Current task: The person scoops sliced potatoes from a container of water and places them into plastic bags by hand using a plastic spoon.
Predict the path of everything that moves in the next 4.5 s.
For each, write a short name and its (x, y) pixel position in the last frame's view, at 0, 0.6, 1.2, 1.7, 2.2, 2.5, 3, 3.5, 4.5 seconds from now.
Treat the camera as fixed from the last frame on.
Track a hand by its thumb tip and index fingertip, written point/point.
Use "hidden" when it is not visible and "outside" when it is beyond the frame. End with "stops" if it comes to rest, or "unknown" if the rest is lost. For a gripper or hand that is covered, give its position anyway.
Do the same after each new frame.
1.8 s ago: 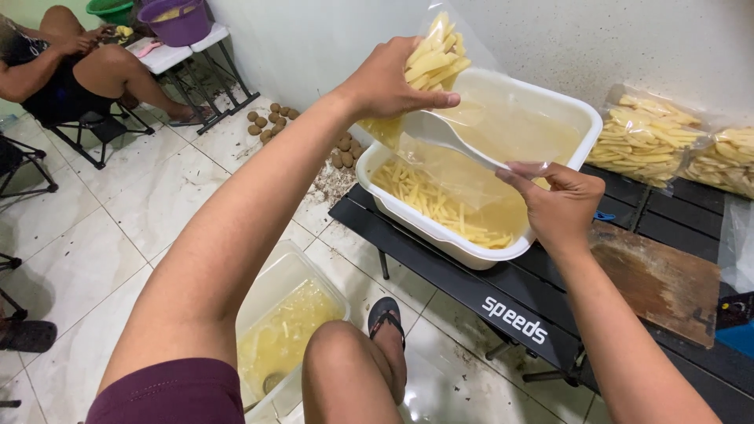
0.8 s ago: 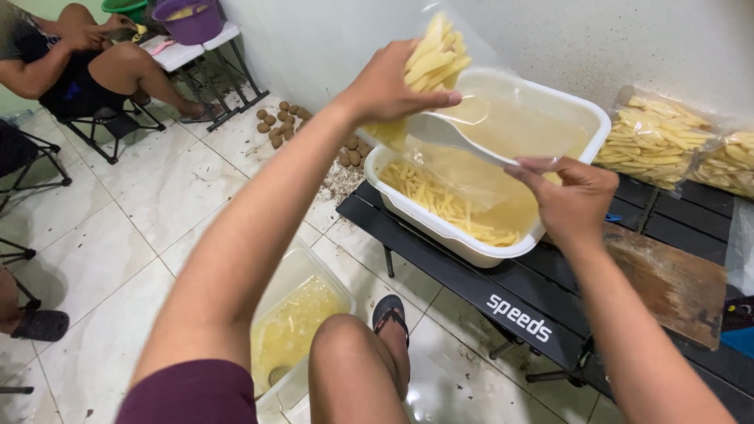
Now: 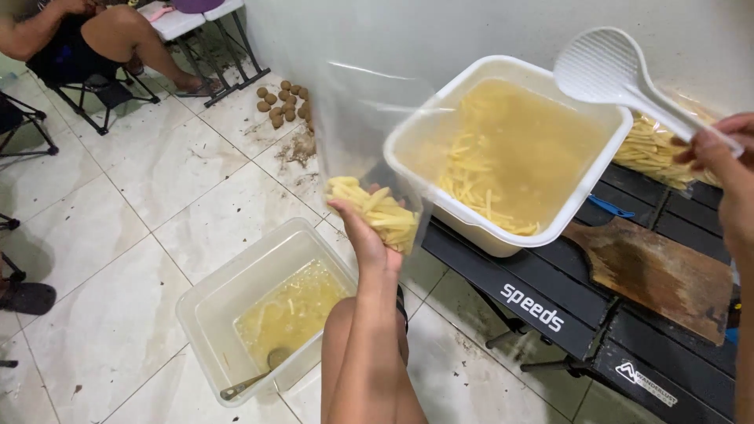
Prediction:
clear plastic bag of potato strips: (375, 167) (392, 164) (353, 171) (334, 165) (351, 159) (356, 156) (366, 157) (366, 159) (371, 161)
white plastic spoon: (642, 94) (604, 226) (516, 198) (499, 152) (539, 131) (536, 152) (525, 185) (553, 175) (489, 183)
left hand: (331, 204)/(356, 183) (374, 197)/(391, 188) (360, 203)/(370, 184) (315, 202)/(350, 180) (306, 200)/(341, 177) (310, 195)/(336, 173) (322, 187)/(352, 172) (310, 193)/(350, 167) (313, 184)/(336, 176)
right hand: (712, 133)/(709, 130) (643, 279)/(634, 255) (573, 220)/(553, 197) (535, 152)/(519, 149) (569, 136)/(562, 135) (558, 155)/(554, 153) (544, 180)/(540, 184) (601, 165)/(605, 163) (519, 180)/(515, 189)

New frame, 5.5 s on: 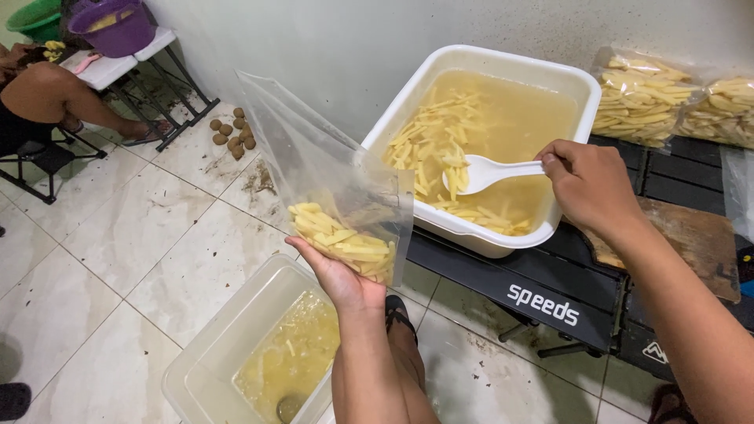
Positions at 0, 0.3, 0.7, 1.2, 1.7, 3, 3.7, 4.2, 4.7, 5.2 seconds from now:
clear plastic bag of potato strips: (339, 193) (347, 190) (363, 191) (362, 191) (357, 189) (410, 191) (423, 197) (424, 199) (428, 199) (465, 211)
white plastic spoon: (504, 171) (513, 181) (498, 197) (498, 200) (515, 202) (586, 83) (527, 128) (458, 182) (464, 177) (507, 217)
spoonful of potato strips: (455, 174) (464, 184) (453, 208) (450, 208) (465, 213) (516, 95) (463, 150) (404, 217) hidden hidden
left hand: (288, 244)/(320, 206) (295, 243)/(327, 208) (304, 237)/(335, 204) (302, 237)/(338, 206) (299, 239)/(331, 205) (326, 228)/(355, 201) (342, 225)/(370, 201) (351, 230)/(376, 211) (372, 231)/(391, 215) (403, 238)/(441, 213)
right hand: (554, 163)/(545, 165) (567, 168)/(559, 170) (543, 179)/(537, 183) (541, 185)/(533, 188) (560, 183)/(551, 186) (692, 44)/(672, 55) (601, 86)/(585, 99) (486, 178)/(489, 151) (494, 169)/(498, 154) (543, 218)/(542, 204)

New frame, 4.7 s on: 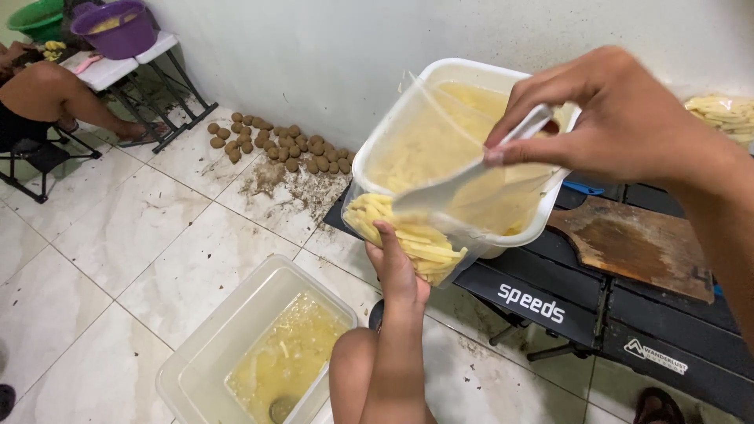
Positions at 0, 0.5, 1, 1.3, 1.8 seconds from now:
clear plastic bag of potato strips: (429, 198) (465, 209) (471, 199) (444, 186) (489, 98)
white plastic spoon: (469, 172) (509, 207) (658, 159) (729, 274) outside
left hand: (376, 226)/(392, 212) (406, 232)/(441, 211) (431, 229)/(433, 215) (423, 205)/(395, 199) (491, 95)/(470, 48)
right hand: (497, 164)/(500, 151) (542, 208)/(541, 195) outside outside outside

